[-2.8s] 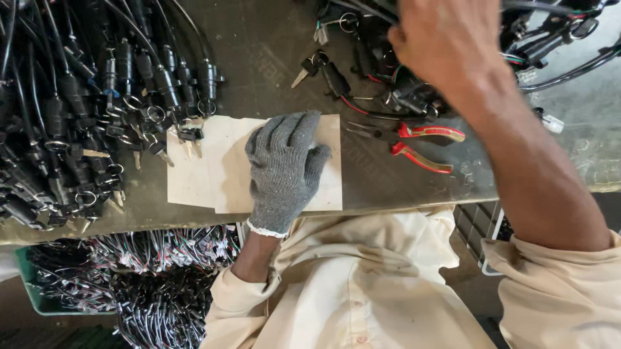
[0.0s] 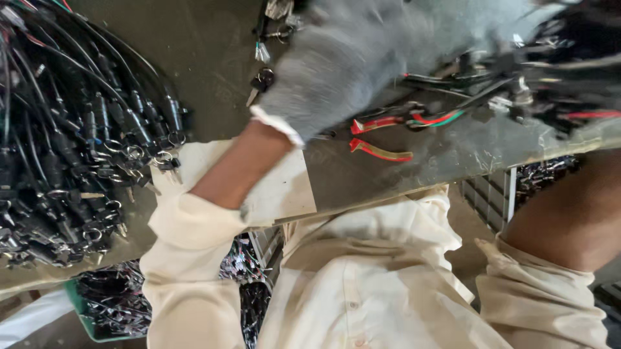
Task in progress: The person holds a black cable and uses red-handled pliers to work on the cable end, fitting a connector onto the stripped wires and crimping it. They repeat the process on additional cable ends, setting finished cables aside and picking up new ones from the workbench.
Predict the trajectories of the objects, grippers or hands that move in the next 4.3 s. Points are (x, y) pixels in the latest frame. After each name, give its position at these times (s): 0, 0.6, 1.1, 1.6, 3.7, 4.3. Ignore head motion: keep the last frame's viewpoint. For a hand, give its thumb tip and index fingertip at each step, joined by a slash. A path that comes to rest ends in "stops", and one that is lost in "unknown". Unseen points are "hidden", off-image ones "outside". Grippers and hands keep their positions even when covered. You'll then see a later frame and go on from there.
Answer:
red-handled pliers: (365, 139) (365, 139) (365, 139) (365, 139) (365, 139) (404, 159)
bundle of black key-switch cables: (558, 82) (593, 126) (584, 131) (573, 135) (410, 140) (598, 22)
small bunch of black key-switch cables: hidden (400, 72) (387, 88) (346, 29) hidden hidden
left hand: (382, 50)/(409, 25) (370, 74)/(368, 56) (361, 123)/(350, 98) (355, 62)/(352, 34) unknown
right hand: (556, 10)/(589, 1) (589, 46)/outside unknown

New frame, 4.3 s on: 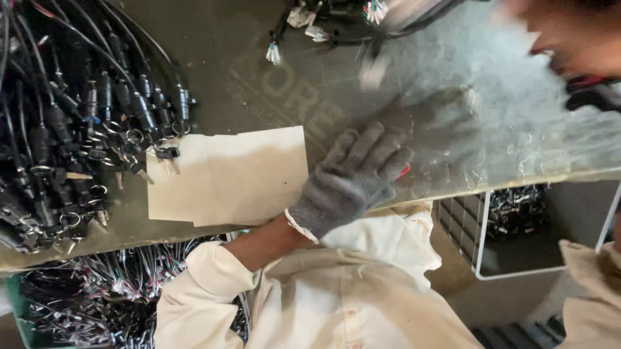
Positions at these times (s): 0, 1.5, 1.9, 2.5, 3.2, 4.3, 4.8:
red-handled pliers: (400, 173) (380, 145) stops
bundle of black key-switch cables: (577, 68) (410, 42) (402, 37) (409, 52) stops
black cable with key switch: hidden hidden hidden hidden (371, 178) (438, 185) (309, 167)
left hand: (382, 182)/(402, 152) (365, 105)/(352, 46) (367, 104)/(353, 48) (371, 103)/(359, 45) (366, 180)/(384, 168) (383, 200)/(387, 183) (339, 174)/(327, 146)

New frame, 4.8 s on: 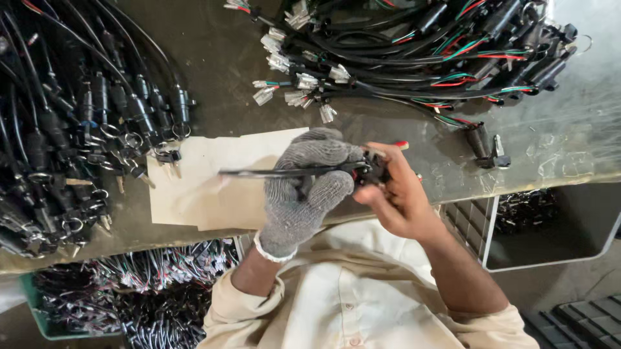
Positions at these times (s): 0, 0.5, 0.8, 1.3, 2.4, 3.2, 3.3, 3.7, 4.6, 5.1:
red-handled pliers: (398, 147) (398, 147) (398, 147) (398, 147) (383, 173) (388, 174) (384, 170) (379, 177) (380, 183) (372, 146)
black cable with key switch: (315, 172) (277, 147) (284, 150) (271, 205) (343, 104) (408, 127) (396, 118) (401, 117) (401, 116) (208, 105)
left hand: (348, 182)/(335, 152) (362, 191)/(344, 145) (363, 186)/(348, 149) (361, 231)/(377, 197) (332, 179)/(344, 159) (363, 217)/(353, 146) (363, 211)/(346, 139) (360, 212)/(343, 154) (358, 208)/(346, 152) (242, 155)/(216, 117)
right hand: (365, 187)/(367, 150) (364, 187)/(362, 157) (367, 174)/(356, 167) (369, 222)/(336, 205) (369, 197)/(391, 157) (357, 179)/(379, 157) (364, 180)/(373, 153) (370, 187)/(371, 165) (364, 185)/(370, 161) (349, 167)/(373, 123)

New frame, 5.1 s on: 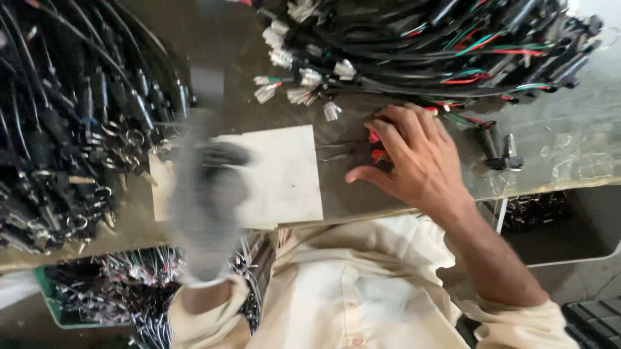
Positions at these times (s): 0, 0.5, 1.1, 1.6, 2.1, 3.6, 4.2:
red-handled pliers: (378, 146) (391, 142) stops
black cable with key switch: (206, 107) (148, 77) (148, 77) (148, 77) (148, 77) hidden hidden
black cable with key switch: hidden hidden (372, 204) (295, 166) (441, 223) (291, 129) (267, 171)
left hand: (243, 156)/(216, 116) (347, 171)/(340, 130) (367, 157)/(383, 140) (336, 202)/(358, 179) (431, 243)/(414, 196) (367, 187)/(367, 161) (370, 220)/(375, 207)

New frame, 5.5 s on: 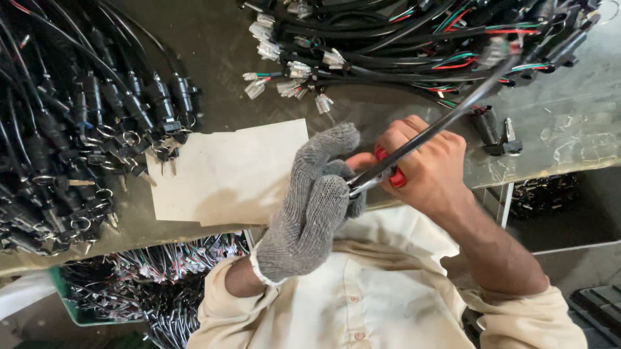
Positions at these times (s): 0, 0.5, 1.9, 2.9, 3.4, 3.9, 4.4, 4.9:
red-handled pliers: (390, 167) (383, 172) (373, 166) (381, 131) stops
black cable with key switch: (422, 139) (406, 104) (410, 113) (111, 90) stops
black cable with key switch: hidden hidden hidden (475, 111) (330, 230) (255, 158) (448, 225) (289, 133)
left hand: (343, 191)/(349, 140) (362, 198)/(342, 143) (344, 174)/(327, 124) (413, 199)/(400, 139) (375, 173)/(378, 139) (300, 190)/(317, 178) (424, 242)/(421, 224) (318, 163)/(316, 133)
right hand: (358, 165)/(387, 150) (370, 174)/(375, 156) (360, 169)/(369, 143) (465, 122)/(440, 122) (363, 262)/(343, 245) (361, 201)/(369, 175) (608, 238)/(570, 231) (339, 183)/(333, 146)

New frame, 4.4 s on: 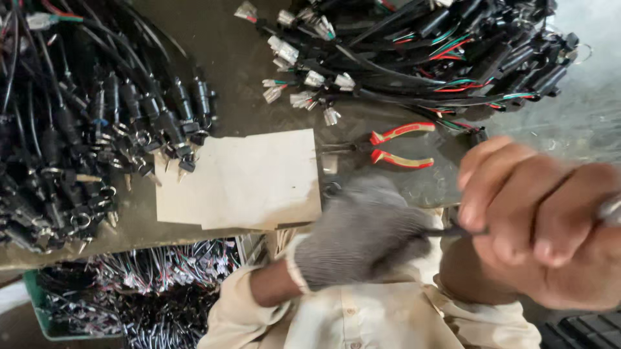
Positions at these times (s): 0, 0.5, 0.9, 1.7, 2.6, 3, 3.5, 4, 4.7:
red-handled pliers: (384, 146) (384, 146) (384, 146) (384, 146) (384, 146) (384, 146) (420, 147) (393, 168) (382, 144)
black cable with key switch: (446, 232) (297, 142) (265, 185) (271, 173) (284, 205) (351, 115) (379, 117) (416, 132) (424, 128)
left hand: (423, 249)/(420, 232) (325, 170)/(323, 142) (349, 192)/(316, 147) (359, 189)/(351, 159) (362, 237)/(370, 209) (363, 184)/(368, 150) (347, 190)/(353, 164) (359, 219)/(365, 158) (351, 198)/(354, 159)
right hand: (591, 240)/(558, 236) (341, 192)/(336, 157) (360, 189)/(363, 157) (365, 190)/(365, 160) (374, 230)/(341, 204) (365, 190)/(386, 157) (403, 162)/(412, 144) (387, 177)/(385, 146) (367, 180)/(366, 169)

